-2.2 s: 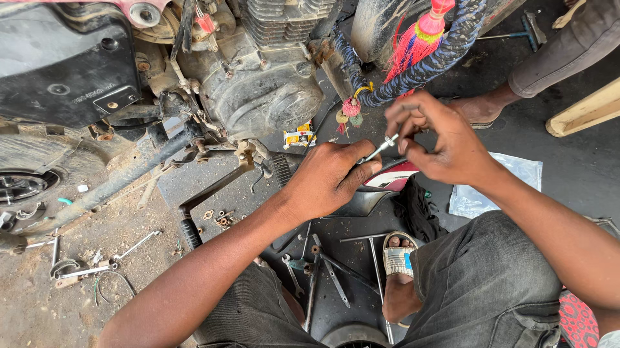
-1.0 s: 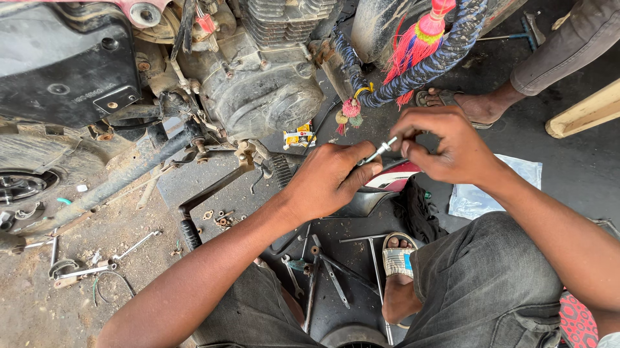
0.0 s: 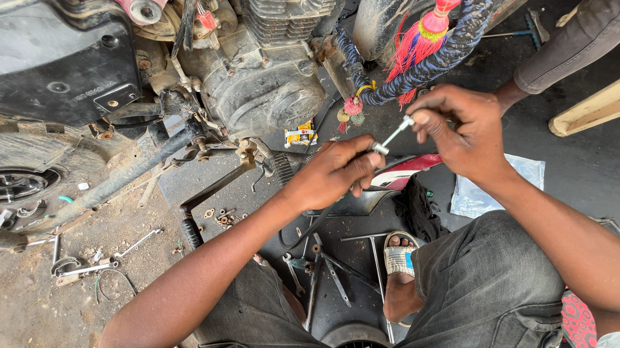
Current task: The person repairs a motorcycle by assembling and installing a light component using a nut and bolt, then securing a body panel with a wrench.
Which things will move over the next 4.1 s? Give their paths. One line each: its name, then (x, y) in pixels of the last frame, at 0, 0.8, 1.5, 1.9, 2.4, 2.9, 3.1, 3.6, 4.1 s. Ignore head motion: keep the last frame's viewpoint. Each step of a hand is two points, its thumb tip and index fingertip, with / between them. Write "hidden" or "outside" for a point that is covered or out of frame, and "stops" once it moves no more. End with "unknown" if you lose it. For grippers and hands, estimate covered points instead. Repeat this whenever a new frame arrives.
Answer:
small silver adjuster nut: (407, 122) (398, 129) (390, 131) stops
left hand: (381, 157)/(380, 166) (368, 151)/(363, 171) stops
right hand: (415, 114)/(412, 112) (411, 134)/(426, 135) (406, 137)/(394, 108) (402, 146)/(396, 110) (427, 134)/(415, 81) (433, 139)/(400, 85) (432, 139)/(405, 87) (400, 145)/(391, 100) (416, 140)/(393, 110)

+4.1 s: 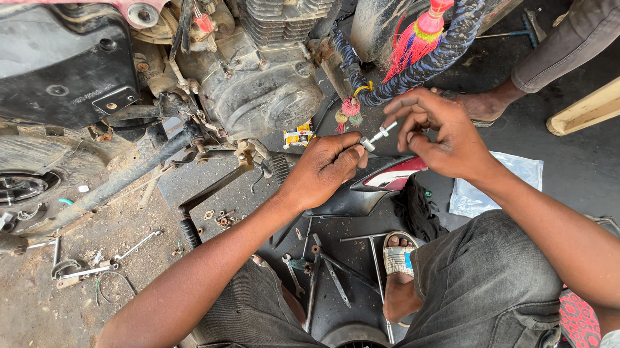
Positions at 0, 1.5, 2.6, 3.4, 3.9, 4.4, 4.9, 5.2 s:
right hand: (412, 140)/(388, 110) (418, 134)/(401, 92) (413, 143)/(394, 97) (411, 142)/(394, 95) (413, 146)/(400, 96) (412, 148)/(391, 99) (407, 149)/(386, 104) (401, 151)/(382, 108)

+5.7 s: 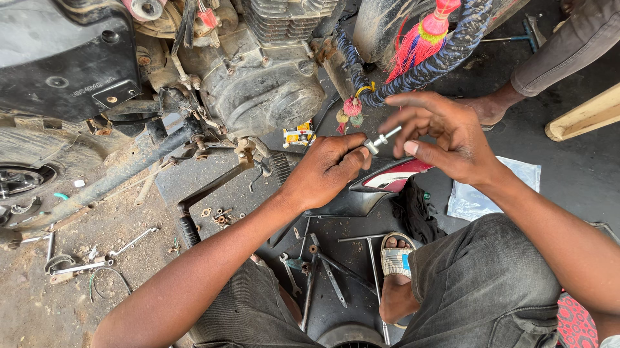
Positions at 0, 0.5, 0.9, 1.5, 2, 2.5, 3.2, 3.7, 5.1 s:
small silver adjuster nut: (382, 140) (383, 144) (381, 143) (382, 145) (384, 146) (386, 149) (385, 150) (384, 148) (386, 152)
left hand: (365, 153)/(359, 167) (367, 157)/(361, 167) (366, 156)/(359, 164) (369, 157)/(358, 166) (368, 159)/(362, 164) (372, 161)/(361, 169) (372, 162)/(363, 169) (370, 160)/(362, 165) (373, 165)/(361, 171)
right hand: (407, 145)/(393, 98) (392, 152)/(384, 131) (388, 152)/(385, 127) (379, 149)/(384, 141) (381, 163)/(382, 143) (377, 158)/(388, 144) (389, 158)/(385, 144) (380, 159)/(382, 144) (379, 168)/(388, 151)

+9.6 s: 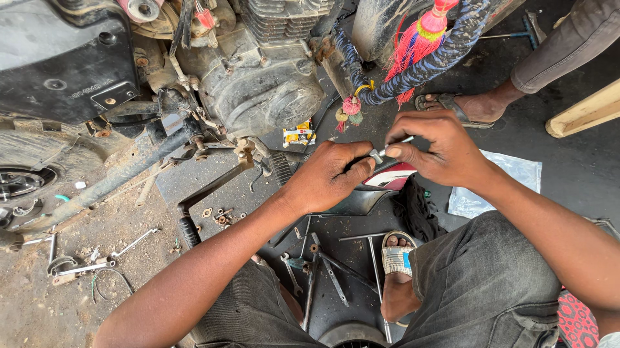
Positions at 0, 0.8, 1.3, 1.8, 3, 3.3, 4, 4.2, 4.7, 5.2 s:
left hand: (373, 163)/(360, 169) (374, 160)/(353, 168) (367, 163)/(374, 171) (373, 161)/(361, 167) (376, 162)/(366, 168) (378, 162)/(371, 167) (381, 161)/(374, 165) (381, 161)/(374, 165) (383, 159)/(373, 160) (386, 163)/(371, 164)
right hand: (382, 157)/(388, 144) (389, 165)/(384, 144) (391, 161)/(388, 140) (392, 161)/(389, 141) (388, 166)/(391, 147) (391, 164)/(394, 147) (392, 155)/(407, 160) (394, 152)/(411, 167) (392, 160)/(394, 144) (401, 153)/(392, 147)

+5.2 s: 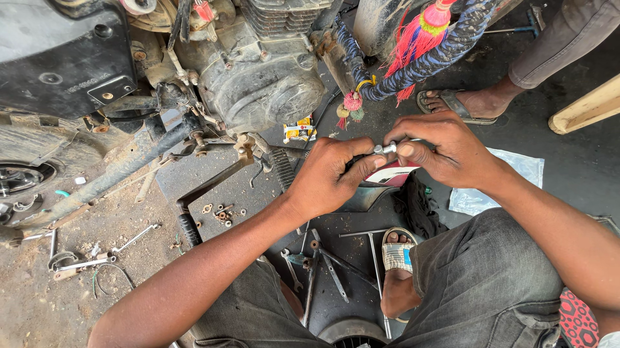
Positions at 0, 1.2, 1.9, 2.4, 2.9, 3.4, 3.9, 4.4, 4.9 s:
right hand: (399, 152)/(391, 146) (391, 166)/(391, 148) (385, 152)/(388, 156) (391, 147)/(390, 143) (386, 153)/(400, 158) (390, 172)/(391, 150) (387, 149)/(400, 166) (389, 165)/(392, 147) (386, 165)/(388, 147)

